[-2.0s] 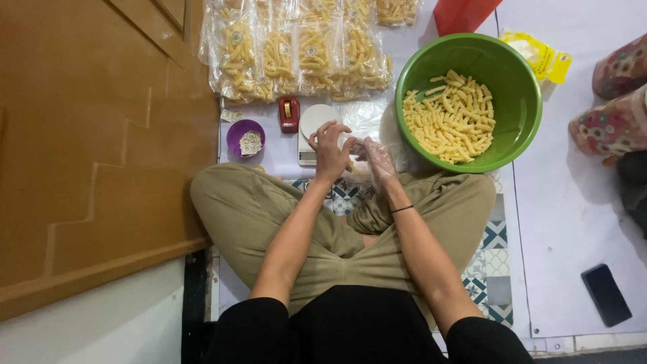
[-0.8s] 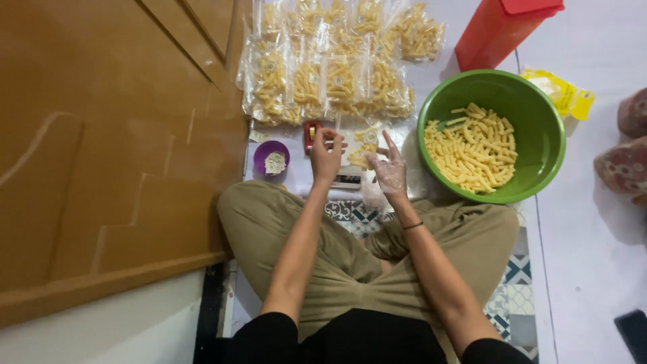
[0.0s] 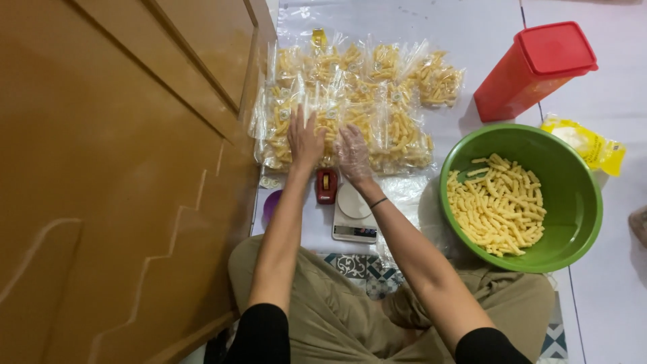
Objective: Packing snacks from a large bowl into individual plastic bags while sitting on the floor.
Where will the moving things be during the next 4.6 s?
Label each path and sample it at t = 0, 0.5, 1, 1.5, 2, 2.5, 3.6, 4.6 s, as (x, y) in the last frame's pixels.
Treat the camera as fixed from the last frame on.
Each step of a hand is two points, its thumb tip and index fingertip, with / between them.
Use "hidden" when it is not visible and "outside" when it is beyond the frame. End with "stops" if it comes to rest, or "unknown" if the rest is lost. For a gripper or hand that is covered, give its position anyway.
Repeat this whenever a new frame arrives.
clear plastic bag: hidden hidden hidden hidden (390, 220) (393, 222) (396, 223) (381, 209)
left hand: (325, 129)/(315, 113) (335, 147)/(335, 139) (391, 234)/(392, 223) (389, 232)/(390, 220) (392, 239)/(395, 224) (392, 228)/(389, 223) (391, 227)/(395, 218) (391, 224)/(396, 216)
right hand: (336, 142)/(339, 128) (388, 195)/(387, 185) (395, 222)/(400, 200) (407, 202)/(405, 203) (400, 213)/(400, 212) (402, 214)/(401, 212) (409, 208)/(408, 208) (417, 205)/(413, 203)

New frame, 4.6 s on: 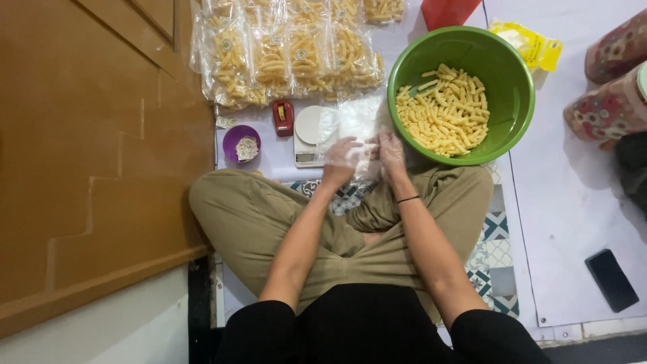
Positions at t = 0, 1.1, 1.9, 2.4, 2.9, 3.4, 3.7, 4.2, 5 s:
clear plastic bag: (349, 140) (352, 144) (335, 143) (323, 139) (348, 151) (331, 135) (358, 151) (350, 142) (345, 145)
left hand: (360, 153)/(363, 144) (349, 142)/(342, 137) (308, 129)/(318, 135) (326, 133)/(323, 134) (350, 138)/(345, 143) (317, 134)/(314, 139) (360, 160)/(364, 154) (342, 134)/(338, 126) (331, 131)/(322, 130)
right hand: (383, 132)/(379, 132) (367, 136)/(365, 129) (356, 148)/(357, 143) (378, 129)/(378, 131) (342, 149)/(345, 133) (349, 145)/(353, 123) (355, 152)/(355, 135) (362, 137)/(363, 139) (355, 143)/(360, 131)

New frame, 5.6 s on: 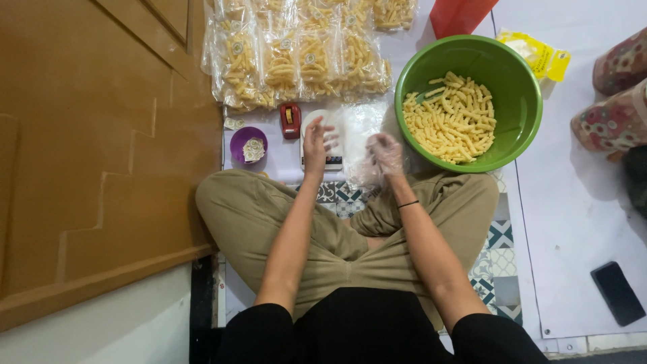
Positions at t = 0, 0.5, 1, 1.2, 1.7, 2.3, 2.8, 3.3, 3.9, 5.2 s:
clear plastic bag: (349, 140) (352, 137) (356, 128) (356, 135) (357, 143) (336, 134) (324, 132) (322, 129) (324, 131) (335, 136)
handful of yellow snack sticks: hidden hidden hidden hidden hidden hidden hidden (437, 138) (448, 114) (336, 142)
left hand: (319, 121)/(322, 117) (320, 127)/(334, 140) (356, 138)/(333, 125) (353, 141)/(334, 129) (350, 153)/(351, 143) (315, 125)/(316, 117) (299, 134)/(302, 127) (302, 135)/(304, 129) (309, 139)/(310, 132) (324, 135)/(323, 126)
right hand: (369, 136)/(371, 135) (373, 134)/(377, 134) (381, 136)/(387, 123) (372, 142)/(374, 122) (388, 128)/(397, 119) (377, 139)/(373, 125) (412, 117)/(418, 109) (428, 139)/(429, 138) (440, 113)/(448, 109) (344, 156)/(343, 156)

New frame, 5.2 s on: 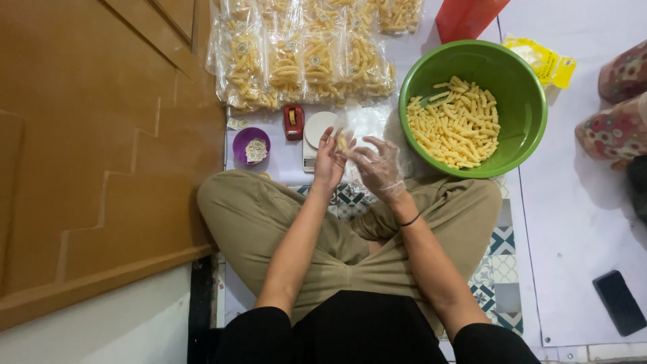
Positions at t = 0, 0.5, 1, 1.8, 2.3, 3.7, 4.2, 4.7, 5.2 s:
handful of yellow snack sticks: hidden hidden hidden hidden (447, 143) (373, 134) (379, 138) (340, 143) hidden
right hand: (351, 157)/(349, 158) (362, 153)/(354, 157) (435, 124)/(436, 114) (453, 132)/(456, 126) (434, 145)/(442, 139) (364, 137)/(369, 128) (375, 148)/(385, 139) (360, 149)/(354, 133) (438, 133)/(448, 118)

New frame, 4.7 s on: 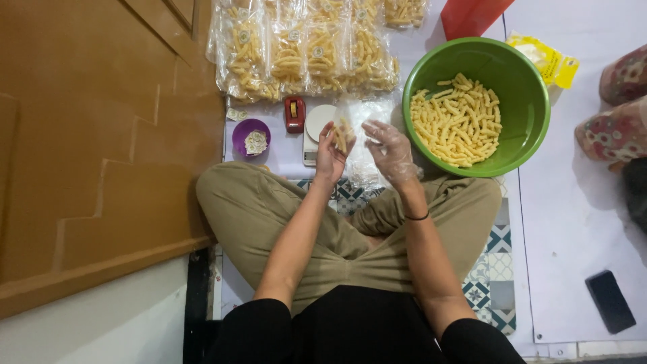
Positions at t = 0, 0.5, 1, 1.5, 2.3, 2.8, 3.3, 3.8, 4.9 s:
clear plastic bag: (342, 132) (337, 130) (339, 133) (341, 132) (357, 136) (364, 138) (341, 134) (342, 132) (346, 134)
handful of yellow snack sticks: hidden hidden (461, 123) (386, 140) (362, 135) hidden hidden hidden hidden
left hand: (331, 130)/(330, 122) (325, 126)/(330, 119) (330, 127)/(329, 120) (329, 128)/(325, 120) (362, 138)/(356, 122) (373, 142)/(369, 124) (331, 125)/(329, 116) (334, 126)/(333, 115) (342, 126)/(340, 120)
right hand: (365, 143)/(360, 126) (442, 128)/(453, 113) (452, 120)/(456, 123) (386, 143)/(382, 138) (376, 144)/(372, 144) (375, 141)/(374, 145) (445, 103)/(445, 110) (461, 121)/(463, 76) (431, 125)/(436, 130)

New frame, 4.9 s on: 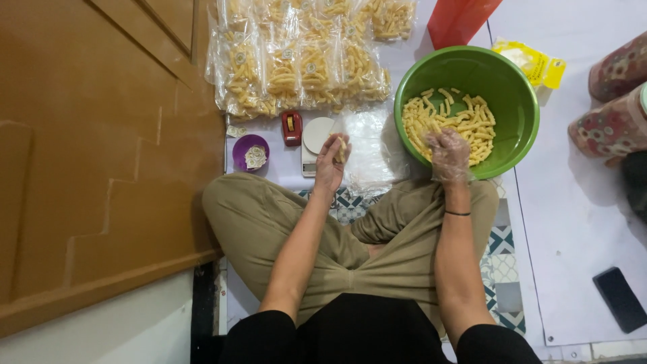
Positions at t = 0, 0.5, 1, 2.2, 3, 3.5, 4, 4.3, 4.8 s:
clear plastic bag: (342, 147) (340, 147) (335, 146) (356, 149) (360, 162) (360, 163) (356, 162) (356, 161) (350, 155)
handful of yellow snack sticks: (435, 132) (432, 140) (377, 147) (373, 145) (368, 154) hidden hidden hidden hidden
left hand: (337, 139)/(334, 133) (335, 140)/(332, 132) (332, 143)/(317, 131) (365, 154)/(361, 145) (356, 159)/(348, 153) (356, 152)/(356, 145) (357, 153)/(354, 144) (359, 156)/(355, 146) (351, 147)/(348, 138)
right hand: (423, 135)/(428, 139) (426, 138)/(430, 138) (379, 165)/(371, 155) (375, 148)/(379, 143) (375, 155)/(379, 150) (374, 153)/(373, 149) (361, 160)/(362, 154) (381, 150)/(380, 152) (422, 147)/(427, 143)

